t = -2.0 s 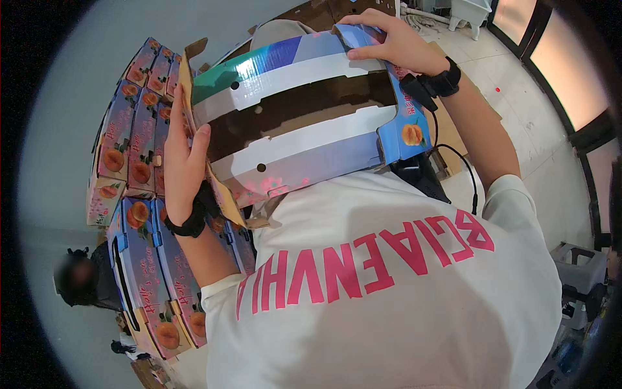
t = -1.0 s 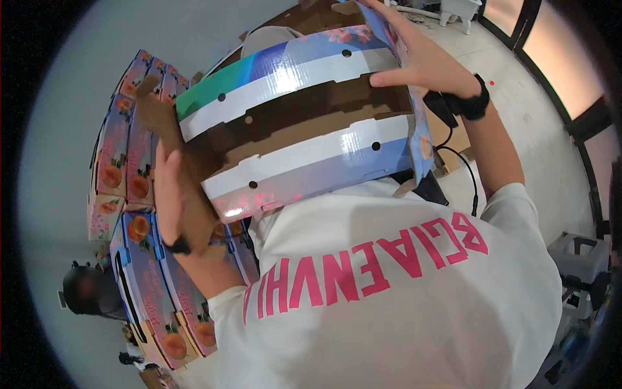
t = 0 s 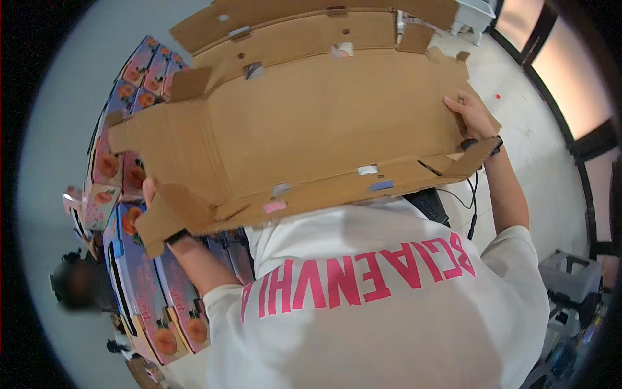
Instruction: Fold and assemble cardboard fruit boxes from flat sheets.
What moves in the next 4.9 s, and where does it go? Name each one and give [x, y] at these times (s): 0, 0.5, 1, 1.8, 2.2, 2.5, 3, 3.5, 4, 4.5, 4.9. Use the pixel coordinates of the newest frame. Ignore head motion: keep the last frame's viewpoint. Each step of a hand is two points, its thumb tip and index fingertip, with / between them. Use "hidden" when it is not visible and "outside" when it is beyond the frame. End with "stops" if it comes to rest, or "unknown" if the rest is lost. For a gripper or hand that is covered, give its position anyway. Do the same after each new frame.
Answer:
peach-print cardboard fruit box: [316, 122] [338, 76] [432, 88] [432, 85] [437, 97] stops
peach-print cardboard fruit box: [134, 284] [134, 284] [134, 284] [134, 284] [134, 284] [135, 278] [87, 269] [236, 96] [286, 117] [296, 109] [297, 108]
left hand: [146, 182]/[156, 165] [207, 143]/[217, 135] [229, 159]/[234, 151] [228, 165]/[233, 150] [128, 208]/[101, 205] [132, 268]/[121, 289] [110, 287]/[89, 302] [248, 179]/[222, 132] [258, 201]/[224, 141] [270, 189]/[229, 140] [275, 187]/[250, 139]
right hand: [445, 98]/[442, 101] [460, 111]/[453, 105] [461, 157]/[461, 161] [454, 153]/[466, 148] [436, 197]/[435, 182] [429, 192]/[432, 181] [428, 200]/[430, 185] [431, 194]/[432, 177] [445, 115]/[446, 107] [379, 166]/[364, 117] [375, 159]/[367, 115]

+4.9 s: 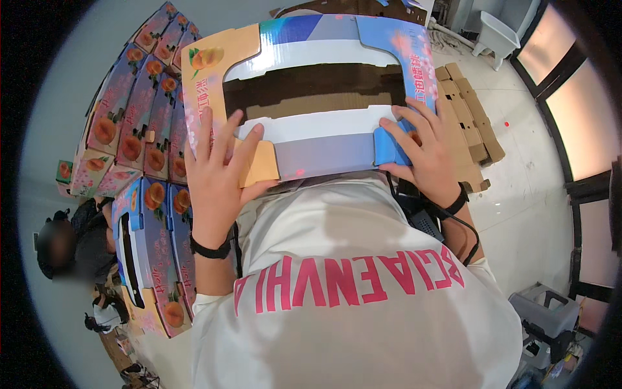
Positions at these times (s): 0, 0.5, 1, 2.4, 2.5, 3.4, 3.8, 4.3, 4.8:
peach-print cardboard fruit box: [311, 102] [310, 100] [315, 110] [320, 128] [322, 128] [338, 116] [430, 81] [450, 132] [445, 119]
left hand: [275, 180]/[257, 127] [277, 187]/[248, 136] [267, 195]/[244, 129] [152, 152]/[165, 144] [151, 154]/[164, 145] [180, 128]/[194, 124] [230, 139]/[233, 136] [238, 147]/[246, 135] [239, 144]/[245, 137]
right hand: [382, 168]/[383, 124] [395, 177]/[401, 120] [420, 136]/[421, 93] [484, 129]/[478, 131] [485, 131]/[480, 133] [459, 117]/[457, 111] [465, 146]/[463, 141] [454, 194]/[462, 196] [446, 166]/[457, 166]

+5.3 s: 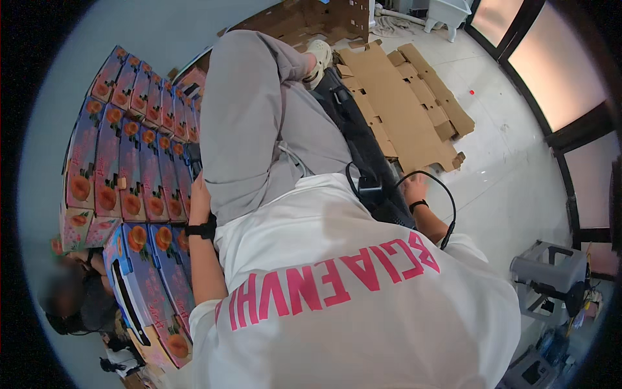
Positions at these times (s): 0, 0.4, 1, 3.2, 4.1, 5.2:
peach-print cardboard fruit box: [140, 296] [140, 296] [140, 296] [259, 130] [271, 122] [271, 124]
left hand: [205, 173]/[210, 164] [203, 174]/[208, 169] [142, 188]/[131, 185] [215, 224]/[186, 178] [237, 213]/[207, 170] [209, 192]/[200, 176]
right hand: [404, 185]/[405, 179] [405, 183]/[405, 175] [397, 189]/[399, 189] [400, 106]/[390, 100] [347, 176]/[340, 129] [352, 181]/[345, 136]

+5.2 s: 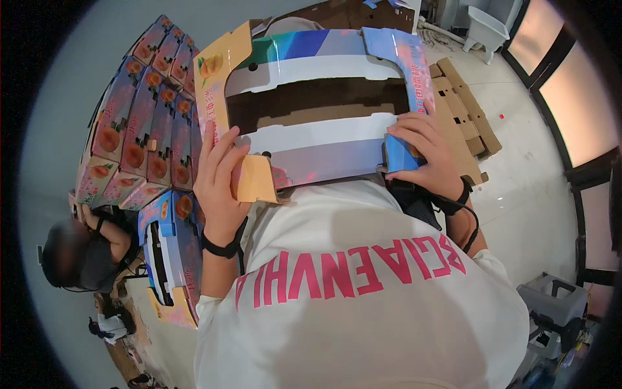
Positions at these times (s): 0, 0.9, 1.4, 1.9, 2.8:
peach-print cardboard fruit box: [316, 112] [327, 113] [355, 89] [440, 122] [434, 116]
left hand: [250, 163]/[245, 145] [183, 151]/[184, 142] [187, 145]/[208, 129] [222, 144]/[232, 130] [222, 146]/[232, 134]
right hand: [389, 177]/[390, 133] [472, 121]/[468, 120] [463, 137]/[456, 133] [450, 168]/[444, 172] [443, 154]/[436, 157]

